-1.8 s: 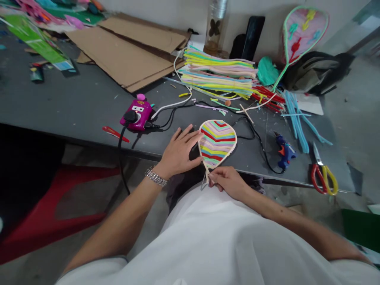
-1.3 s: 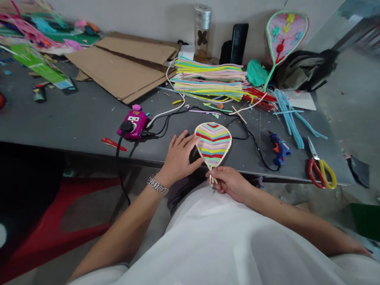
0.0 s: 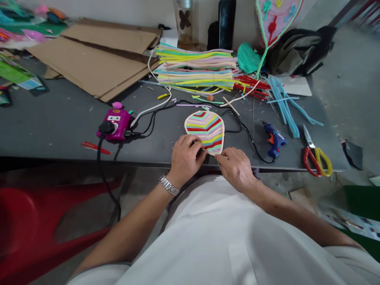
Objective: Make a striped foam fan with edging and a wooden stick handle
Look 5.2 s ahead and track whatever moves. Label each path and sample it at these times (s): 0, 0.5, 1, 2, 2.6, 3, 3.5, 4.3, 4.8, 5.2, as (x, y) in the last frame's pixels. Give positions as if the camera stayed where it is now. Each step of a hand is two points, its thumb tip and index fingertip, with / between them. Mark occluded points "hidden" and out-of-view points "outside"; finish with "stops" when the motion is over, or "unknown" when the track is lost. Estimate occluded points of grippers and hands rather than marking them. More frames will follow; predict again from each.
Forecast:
left hand: (207, 149)/(204, 149) (209, 150)/(205, 143) (169, 136)/(169, 131) (152, 147)/(153, 141) (133, 140)/(133, 138) (151, 168)/(151, 155) (162, 178)/(159, 155) (80, 156)/(79, 153) (201, 162)/(210, 156) (202, 161)/(210, 152)

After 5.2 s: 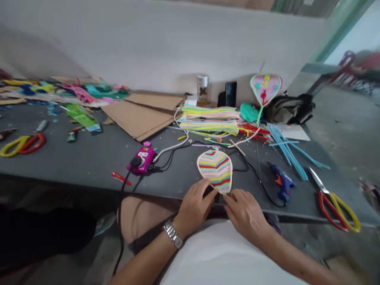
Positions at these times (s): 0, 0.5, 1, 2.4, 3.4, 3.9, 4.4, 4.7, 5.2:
short beige stick: (237, 147) (237, 147) (237, 147) (237, 147) (237, 147) (237, 146) (237, 140) (213, 137) (210, 139)
left hand: (211, 198)/(219, 189) (216, 200)/(219, 189) (211, 194)/(211, 180) (215, 202)/(217, 189) (218, 204)/(220, 191) (207, 156)/(204, 152) (211, 157)/(207, 154) stops
right hand: (228, 204)/(224, 200) (228, 202)/(224, 197) (228, 202)/(223, 197) (227, 202)/(224, 197) (227, 202)/(224, 198) (241, 152)/(241, 154) (232, 139)/(234, 139) (209, 139)/(212, 141) (208, 143)/(211, 146)

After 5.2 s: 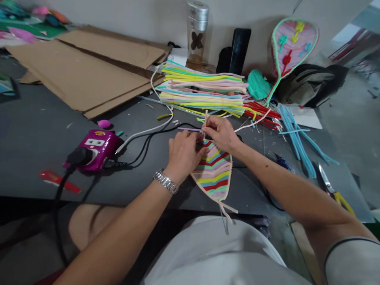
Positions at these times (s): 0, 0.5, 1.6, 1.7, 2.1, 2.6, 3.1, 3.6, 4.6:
short beige stick: (205, 123) (207, 128) (207, 126) (207, 126) (207, 126) (211, 134) stops
right hand: (203, 129)/(206, 133) (205, 132)/(205, 136) (205, 131)/(204, 134) (205, 131)/(204, 134) (205, 132)/(205, 135) (207, 137)/(207, 141) stops

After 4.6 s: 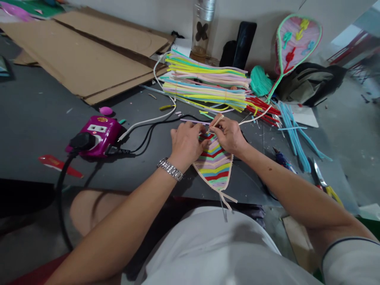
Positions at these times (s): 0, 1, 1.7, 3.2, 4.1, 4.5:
short beige stick: (215, 123) (215, 124) (218, 123) (223, 132) (235, 123) (263, 196)
left hand: (206, 140)/(204, 134) (206, 140)/(204, 134) (206, 140)/(204, 134) (210, 139)/(205, 135) (208, 138)/(204, 132) (211, 186)/(213, 185)
right hand: (211, 127)/(210, 131) (211, 129)/(208, 132) (213, 125)/(211, 128) (214, 133)/(212, 134) (223, 123)/(223, 127) (255, 195)/(245, 196)

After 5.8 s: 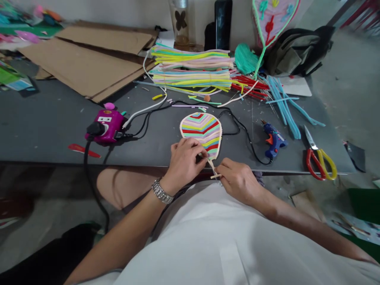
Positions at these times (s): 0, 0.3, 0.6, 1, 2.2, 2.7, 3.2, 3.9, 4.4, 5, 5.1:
short beige stick: (217, 177) (213, 180) (203, 189) (208, 185) (254, 110) (246, 107) stops
blue hot glue gun: (274, 139) (274, 139) (274, 139) (274, 139) (274, 139) (284, 139) (293, 135) (240, 159) (236, 160) stops
left hand: (207, 157)/(205, 159) (205, 157)/(206, 158) (204, 158)/(206, 158) (206, 156)/(207, 158) (214, 165)/(212, 162) (216, 166)/(218, 165) (206, 165)/(212, 165) (202, 165)/(205, 168) stops
right hand: (224, 173)/(219, 179) (221, 175)/(215, 183) (211, 179)/(207, 187) (216, 179)/(210, 185) (252, 105)/(249, 112) (270, 141)/(278, 153) (282, 143)/(278, 146) (231, 167)/(230, 166) (229, 168)/(231, 169) (229, 168)/(236, 170) (229, 168)/(237, 171)

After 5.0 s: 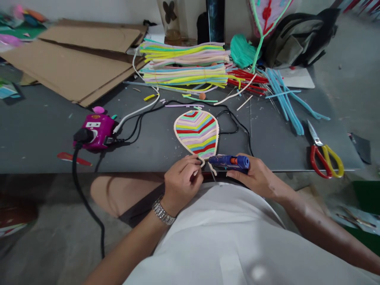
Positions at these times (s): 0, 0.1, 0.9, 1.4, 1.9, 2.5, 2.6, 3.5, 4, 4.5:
blue hot glue gun: (233, 162) (233, 162) (235, 164) (233, 167) (267, 141) (286, 142) stops
left hand: (198, 170)/(202, 172) (198, 169)/(202, 172) (199, 169)/(203, 174) (201, 169)/(204, 173) (199, 168)/(206, 166) (200, 161)/(203, 158) (200, 161)/(203, 158) (203, 156)/(202, 156) stops
right hand: (227, 171)/(235, 172) (228, 171)/(236, 173) (229, 172)/(239, 173) (230, 174)/(240, 176) (262, 144)/(255, 152) (298, 147)/(295, 151) (293, 154)/(298, 149) (216, 176)/(211, 179) (217, 171)/(216, 179) (219, 171)/(215, 175)

